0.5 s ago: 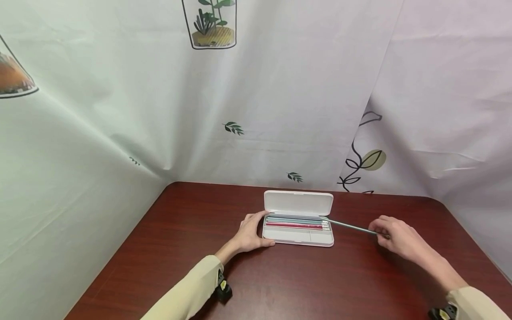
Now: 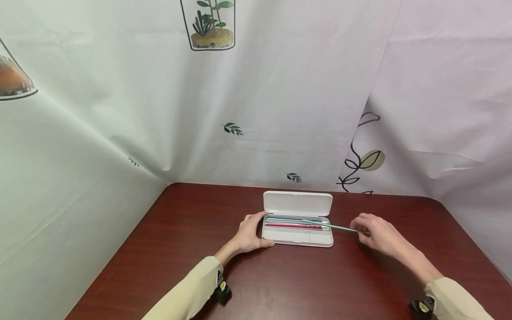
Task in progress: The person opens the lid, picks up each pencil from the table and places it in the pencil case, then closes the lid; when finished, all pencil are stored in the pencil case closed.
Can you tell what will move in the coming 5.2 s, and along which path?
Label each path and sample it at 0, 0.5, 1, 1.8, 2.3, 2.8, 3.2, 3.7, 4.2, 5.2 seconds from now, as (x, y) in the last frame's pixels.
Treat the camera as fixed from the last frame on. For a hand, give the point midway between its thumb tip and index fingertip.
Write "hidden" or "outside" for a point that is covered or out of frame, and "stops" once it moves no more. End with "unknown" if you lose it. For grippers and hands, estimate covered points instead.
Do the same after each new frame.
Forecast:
gray-green pencil: (330, 226) (312, 225) (300, 225) (294, 225) (293, 223) hidden hidden hidden hidden hidden
left hand: (268, 230) (268, 230) (268, 230) (268, 229) (268, 229) (268, 230) (268, 230) (267, 229) (264, 226) (262, 220)
right hand: (356, 235) (339, 233) (325, 231) (316, 231) (313, 230) (328, 209) (327, 194) (323, 196) (324, 202) (327, 222)

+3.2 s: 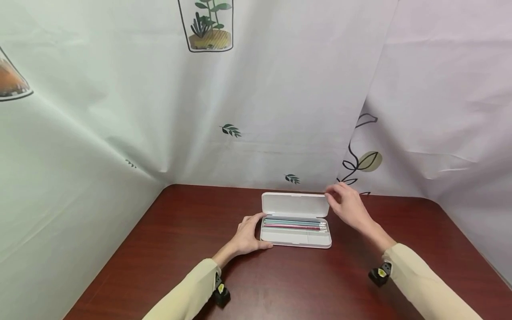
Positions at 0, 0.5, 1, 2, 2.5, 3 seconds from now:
left hand: (266, 231) (265, 230) (262, 227) (260, 221) (267, 224) unknown
right hand: (325, 195) (321, 197) (322, 204) (325, 223) (323, 228) unknown

